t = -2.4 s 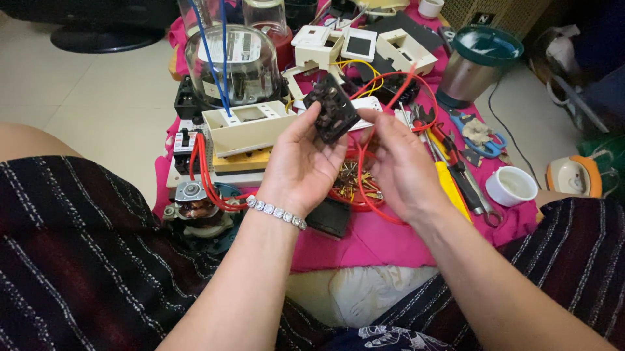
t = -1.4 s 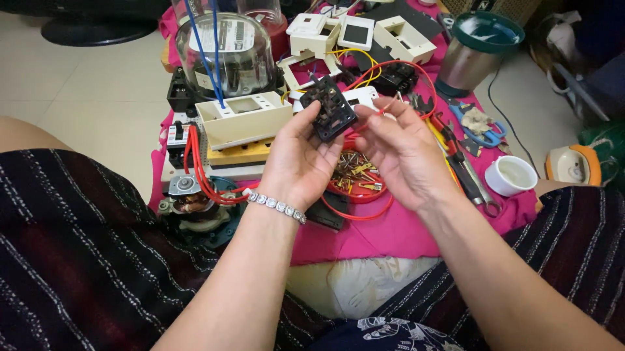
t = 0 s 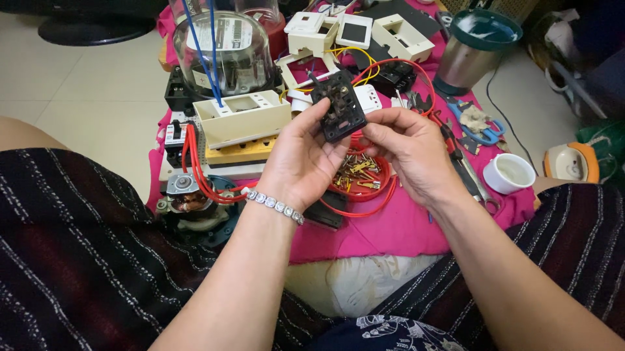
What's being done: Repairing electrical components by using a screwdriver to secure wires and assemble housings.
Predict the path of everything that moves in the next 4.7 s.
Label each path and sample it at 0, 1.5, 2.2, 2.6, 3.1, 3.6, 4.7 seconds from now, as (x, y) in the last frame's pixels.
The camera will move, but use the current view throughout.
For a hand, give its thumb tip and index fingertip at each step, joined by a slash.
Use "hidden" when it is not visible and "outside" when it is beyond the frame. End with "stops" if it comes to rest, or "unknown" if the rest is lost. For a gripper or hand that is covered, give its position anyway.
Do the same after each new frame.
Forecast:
black electrical socket: (338, 106) (339, 117) (349, 106) (347, 108) (337, 116) (344, 117) (335, 104)
left hand: (321, 100)/(329, 110) (333, 103)/(336, 115) (348, 105)/(350, 100) (341, 103)/(346, 101) (341, 113)/(340, 113) (347, 121)/(345, 118) (340, 114)/(340, 110)
right hand: (367, 128)/(369, 115) (359, 128)/(379, 114) (365, 122)/(381, 104) (365, 124)/(377, 108) (370, 113)/(375, 92) (384, 118)/(383, 116) (374, 122)/(373, 117)

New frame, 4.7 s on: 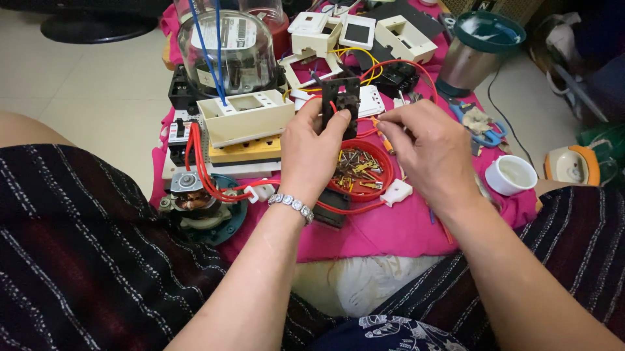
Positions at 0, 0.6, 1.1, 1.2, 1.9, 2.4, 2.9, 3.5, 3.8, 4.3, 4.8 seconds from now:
black electrical socket: (341, 105) (337, 105) (343, 127) (345, 128) (351, 127) (352, 128) (358, 131) (346, 131) (344, 128) stops
red cord with white plug: (357, 212) (356, 212) (355, 224) (355, 224) (354, 228) stops
left hand: (346, 116)/(345, 111) (343, 113)/(343, 111) (349, 123)/(349, 126) (351, 124)/(350, 129) (352, 119)/(352, 126) (355, 122)/(354, 128) (359, 121)/(360, 128) (365, 134)/(351, 141) (360, 135)/(352, 143) (360, 131)/(350, 140) (365, 134)/(356, 139)
right hand: (380, 124)/(379, 119) (388, 116)/(390, 115) (381, 125)/(375, 121) (380, 122)/(375, 117) (376, 109)/(375, 106) (372, 109)/(372, 107) (375, 112)/(376, 108) (366, 120)/(367, 117) (366, 120)/(365, 118) (377, 115)/(372, 111) (373, 118)/(366, 109)

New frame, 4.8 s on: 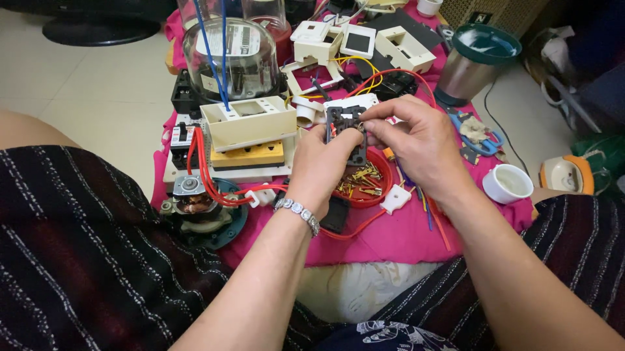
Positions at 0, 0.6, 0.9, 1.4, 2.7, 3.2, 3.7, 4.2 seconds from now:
black electrical socket: (347, 130) (344, 126) (341, 130) (340, 128) (340, 116) (340, 112) (346, 119) (344, 119)
red cord with white plug: (353, 234) (352, 234) (352, 236) (353, 235) (355, 228) (355, 224) stops
left hand: (365, 138)/(357, 143) (361, 130)/(353, 138) (355, 133)/(348, 141) (355, 130)/(352, 141) (354, 125)/(345, 134) (355, 126)/(339, 133) (359, 129)/(340, 130) (360, 133)/(339, 130)
right hand: (373, 122)/(366, 114) (366, 122)/(364, 120) (365, 130)/(363, 129) (363, 132)/(362, 130) (367, 131)/(358, 128) (373, 129)/(361, 119) (373, 134)/(363, 129) (371, 133)/(365, 132)

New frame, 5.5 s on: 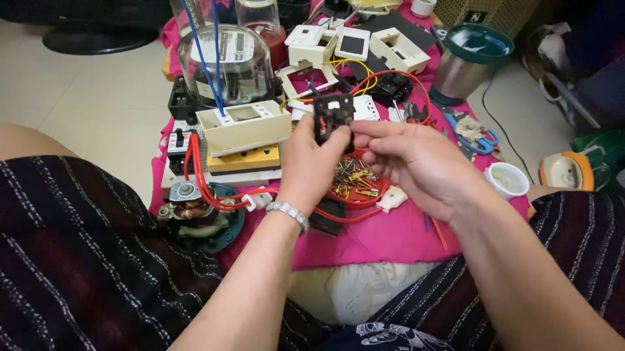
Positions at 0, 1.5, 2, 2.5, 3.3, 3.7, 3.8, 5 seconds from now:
long red-handled screwdriver: hidden (416, 152) (416, 152) (422, 172) (458, 200) (442, 202) (441, 202) (452, 220)
left hand: (349, 129)/(332, 134) (353, 127)/(341, 133) (347, 126)/(340, 135) (346, 126)/(340, 134) (339, 137)/(332, 136) (339, 136)/(332, 130) (340, 138)/(333, 131) (345, 138)/(335, 132)
right hand: (373, 142)/(355, 123) (421, 174)/(415, 160) (415, 181)/(407, 166) (425, 183)/(430, 176) (470, 231)/(458, 197) (458, 234)/(445, 207) (456, 233)/(445, 207) (472, 199)/(462, 242)

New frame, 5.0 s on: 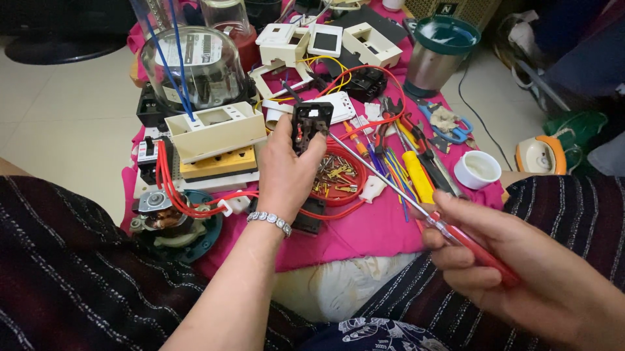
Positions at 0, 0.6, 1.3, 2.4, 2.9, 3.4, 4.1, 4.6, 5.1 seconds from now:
black electrical socket: (311, 126) (310, 127) (311, 125) (312, 128) (310, 127) (316, 128) (297, 125) (328, 143) (336, 148)
red cord with white plug: (335, 217) (335, 217) (334, 216) (335, 218) (336, 217) (335, 215) (335, 222) (334, 231) (335, 231)
long red-handled screwdriver: (426, 214) (412, 212) (413, 204) (409, 203) (404, 204) (411, 204) (412, 164) hidden hidden
left hand: (318, 138)/(308, 133) (315, 138)/(306, 129) (318, 137)/(308, 130) (318, 141)/(306, 142) (317, 140)/(304, 138) (320, 142)/(306, 140) (309, 122)/(304, 126) (343, 140)/(334, 143) (358, 161)/(342, 166)
right hand: (445, 193)/(436, 236) (425, 226)/(417, 216) (423, 229)/(416, 209) (430, 221)/(406, 204) (435, 202)/(421, 231) (436, 196)/(430, 239) (409, 172)/(412, 170) (362, 120)/(357, 111) (327, 148)/(323, 130)

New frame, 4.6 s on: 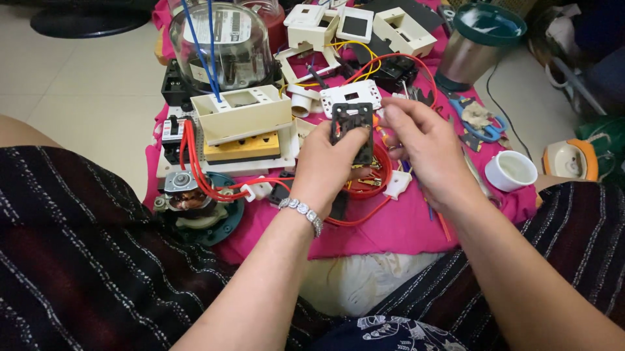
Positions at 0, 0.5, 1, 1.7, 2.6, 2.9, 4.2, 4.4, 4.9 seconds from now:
black electrical socket: (353, 132) (361, 137) (373, 151) (368, 145) (361, 141) (364, 142) (364, 147) stops
left hand: (370, 129)/(358, 133) (385, 152)/(365, 156) (360, 110)/(375, 141) (374, 154)/(364, 144) (373, 159)/(358, 140) (373, 151)/(362, 139) (357, 118)/(358, 133) (369, 143)/(366, 136) (370, 155)/(364, 142)
right hand: (391, 110)/(384, 100) (352, 137)/(349, 118) (373, 133)/(372, 112) (373, 132)/(371, 113) (366, 133)/(369, 109) (372, 128)/(371, 112) (366, 128)/(368, 115) (366, 126)/(368, 113) (376, 134)/(374, 120)

